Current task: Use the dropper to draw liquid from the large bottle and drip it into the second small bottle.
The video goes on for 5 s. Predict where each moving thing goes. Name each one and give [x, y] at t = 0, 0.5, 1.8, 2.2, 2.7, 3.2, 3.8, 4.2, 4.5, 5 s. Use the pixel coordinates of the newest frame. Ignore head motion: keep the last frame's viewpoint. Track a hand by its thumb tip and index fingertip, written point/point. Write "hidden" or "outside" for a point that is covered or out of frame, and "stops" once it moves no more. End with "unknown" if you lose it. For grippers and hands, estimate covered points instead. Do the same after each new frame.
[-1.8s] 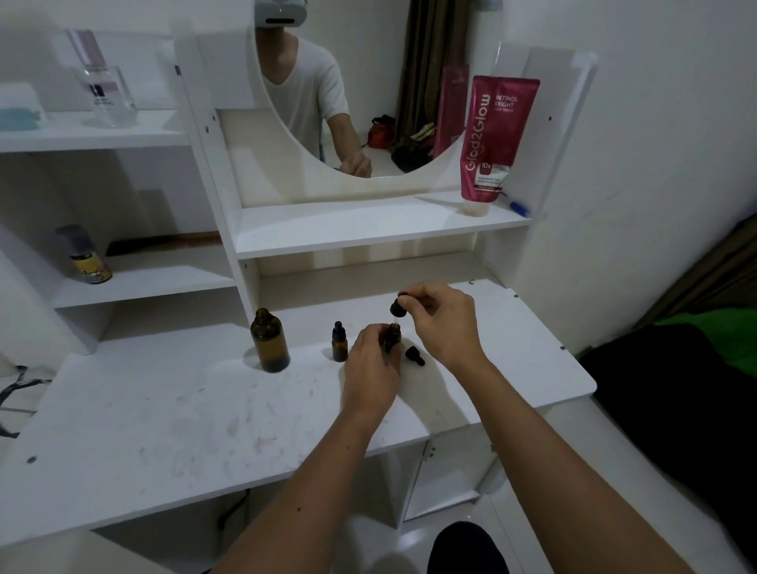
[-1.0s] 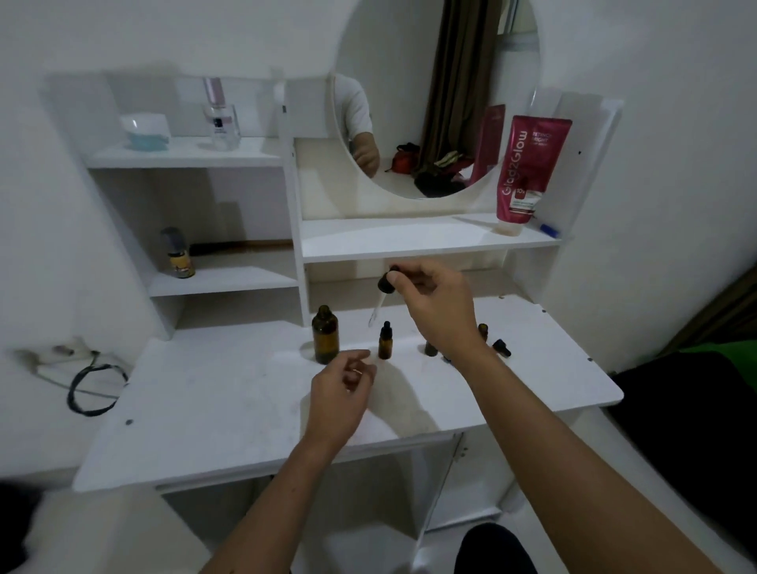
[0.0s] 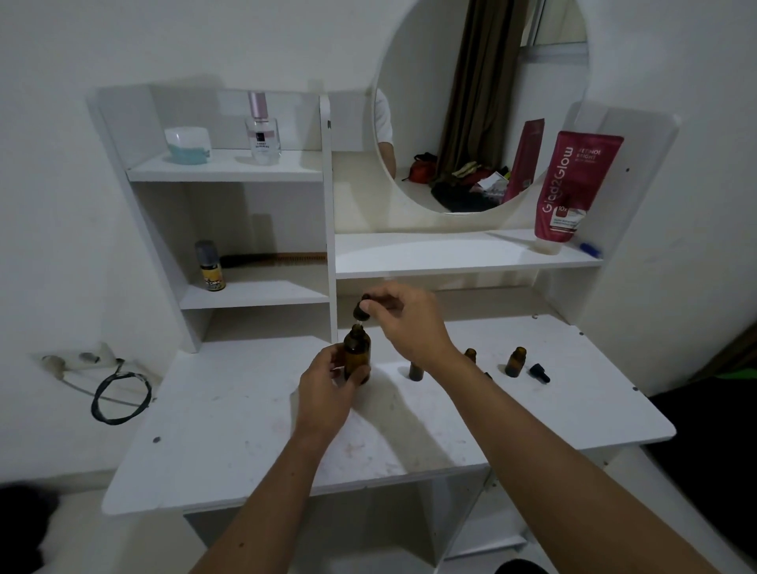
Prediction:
glass dropper with black bulb cap: [362, 311] [358, 327] [466, 317] [506, 322] [487, 331] [479, 337] [492, 323] [456, 312] [405, 300] [378, 283]
left hand: [366, 367]/[347, 348] [364, 366]/[345, 348] [411, 386]/[388, 371] [476, 386]/[453, 361] [473, 368]/[467, 353] [468, 365]/[468, 354] [472, 372]/[451, 351] [414, 392]/[405, 374] [363, 376]/[337, 358] [371, 366]/[349, 348]
right hand: [368, 305]/[367, 296] [359, 318]/[360, 317] [481, 305]/[480, 295] [522, 312]/[521, 304] [498, 328]/[495, 324] [490, 332]/[485, 328] [505, 314]/[502, 308] [469, 303]/[467, 295] [418, 288]/[417, 278] [393, 273]/[392, 264]

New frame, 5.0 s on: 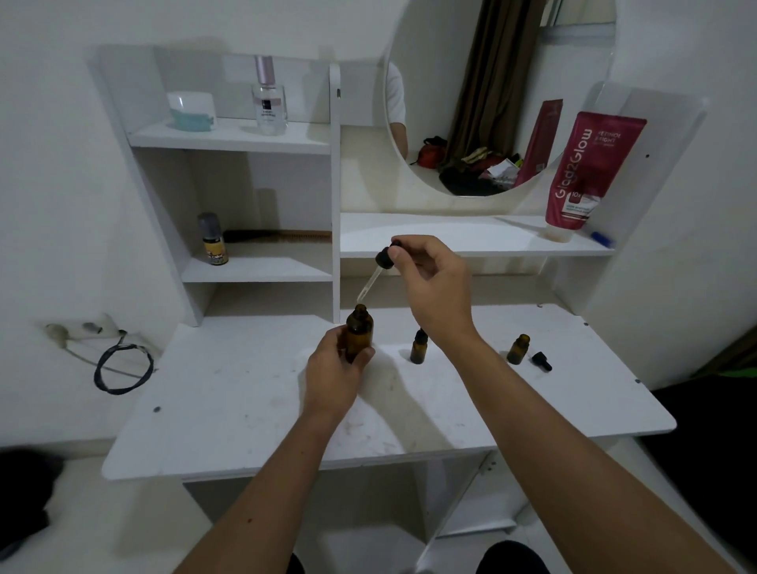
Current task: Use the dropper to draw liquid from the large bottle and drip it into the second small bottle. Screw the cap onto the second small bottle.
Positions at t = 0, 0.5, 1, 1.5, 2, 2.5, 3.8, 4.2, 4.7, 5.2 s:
glass dropper with black bulb cap: [382, 263] [362, 298] [357, 306] stops
small black bottle cap: [489, 367] [489, 367] [489, 367] [489, 367] [489, 367] [500, 366] [476, 334] stops
left hand: [372, 347]/[350, 329] [370, 348]/[351, 331] [369, 347]/[349, 329] [374, 362]/[335, 336] [460, 385]/[442, 359] [475, 360]/[464, 340] [468, 355]/[471, 343] stops
right hand: [398, 253]/[397, 243] [371, 291]/[369, 284] [370, 305]/[370, 290] [444, 334]/[445, 320] [488, 376]/[497, 366] [504, 372]/[506, 368] [472, 332]/[475, 321] [474, 331]/[473, 321] [480, 339]/[473, 324] [475, 341]/[471, 326]

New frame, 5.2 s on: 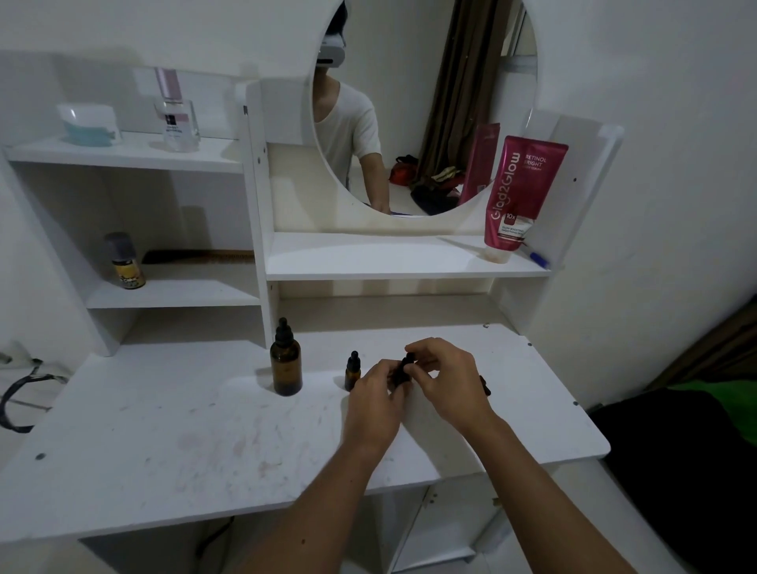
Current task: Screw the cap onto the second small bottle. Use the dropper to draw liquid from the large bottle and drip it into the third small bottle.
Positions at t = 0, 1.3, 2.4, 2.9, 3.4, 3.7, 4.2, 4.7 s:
glass dropper with black bulb cap: [283, 330] [283, 330] [283, 330] [283, 335] [279, 318] [303, 294] [469, 336] [494, 333]
left hand: [405, 379]/[405, 367] [403, 379]/[404, 367] [277, 383]/[250, 368] [293, 382]/[279, 360] [294, 381]/[278, 358] [288, 390]/[255, 363] [433, 426]/[414, 393] [466, 382]/[446, 357]
right hand: [412, 367]/[408, 351] [410, 367]/[408, 351] [303, 328]/[306, 306] [287, 327]/[285, 331] [283, 308]/[281, 304] [315, 278]/[315, 271] [481, 324]/[481, 317] [506, 326]/[502, 320]

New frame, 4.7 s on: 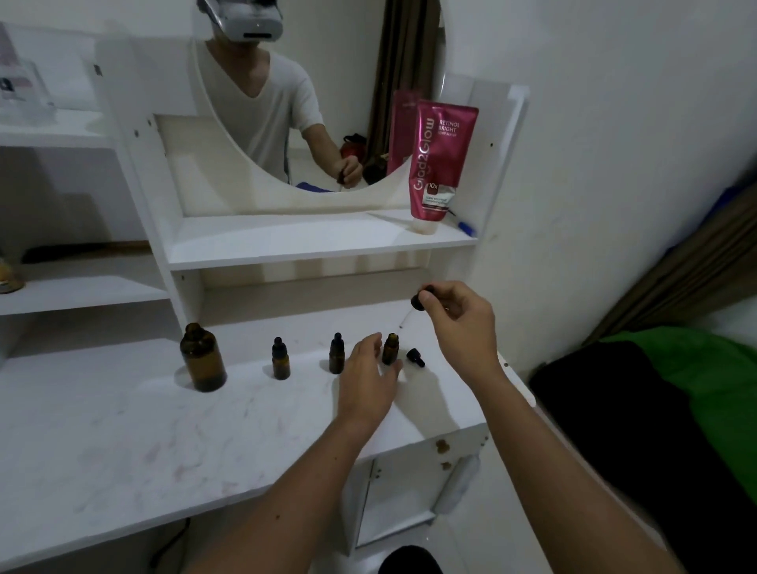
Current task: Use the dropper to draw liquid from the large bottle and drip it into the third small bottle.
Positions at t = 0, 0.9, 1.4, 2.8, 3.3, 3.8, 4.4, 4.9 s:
glass dropper with black bulb cap: [415, 305] [399, 320] [403, 310] [190, 294] [191, 332] [187, 318] [284, 296] [404, 307]
left hand: [397, 357]/[378, 334] [390, 350]/[389, 341] [389, 358]/[377, 338] [216, 368]/[189, 350] [215, 369]/[190, 351] [212, 368]/[189, 351] [280, 394]/[262, 377] [386, 376]/[365, 343]
right hand: [427, 297]/[423, 292] [408, 313]/[401, 314] [413, 303]/[407, 297] [207, 282]/[201, 271] [197, 317]/[195, 317] [194, 309]/[190, 304] [299, 280]/[296, 269] [417, 295]/[414, 287]

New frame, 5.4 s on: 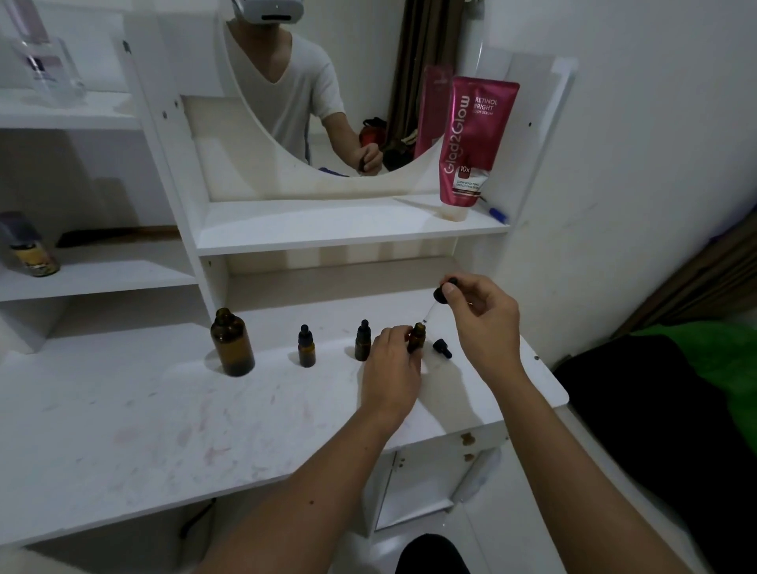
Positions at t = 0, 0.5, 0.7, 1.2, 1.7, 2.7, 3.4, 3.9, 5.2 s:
glass dropper with black bulb cap: [439, 297] [425, 314] [428, 310] [428, 309] [418, 290] [224, 263] [214, 265] [224, 265] [223, 310]
left hand: [418, 343]/[411, 329] [412, 342]/[410, 334] [413, 341]/[409, 332] [414, 342]/[409, 331] [397, 379]/[388, 352] [246, 357]/[223, 338] stops
right hand: [450, 289]/[447, 281] [433, 306]/[427, 307] [434, 302]/[430, 299] [436, 300]/[431, 295] [432, 277]/[428, 267] [234, 248]/[234, 238] [225, 254]/[222, 242] [233, 255]/[230, 242] [224, 300]/[221, 296]

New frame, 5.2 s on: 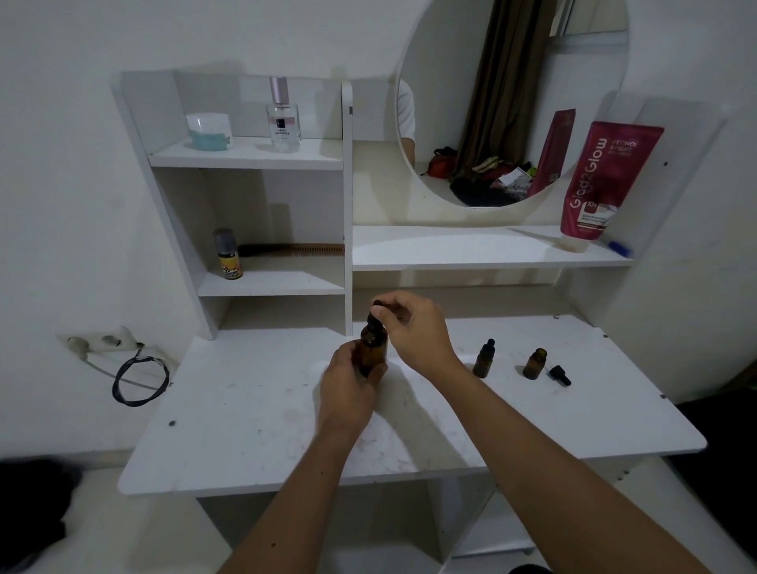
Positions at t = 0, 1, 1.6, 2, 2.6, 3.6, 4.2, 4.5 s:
glass dropper with black bulb cap: [376, 318] [598, 316] [568, 327] [558, 339] [555, 339] [445, 310] [396, 290] [382, 303]
left hand: [383, 362]/[363, 343] [551, 395]/[523, 363] [540, 365]/[535, 352] [538, 366]/[536, 354] [538, 364]/[535, 353] [409, 392]/[401, 379] [380, 364]/[362, 344] [379, 364]/[362, 344]
right hand: [379, 310]/[374, 307] [616, 307]/[610, 297] [579, 321]/[573, 313] [567, 332]/[561, 333] [565, 332]/[558, 330] [459, 301]/[456, 288] [407, 280]/[403, 270] [389, 294]/[386, 285]

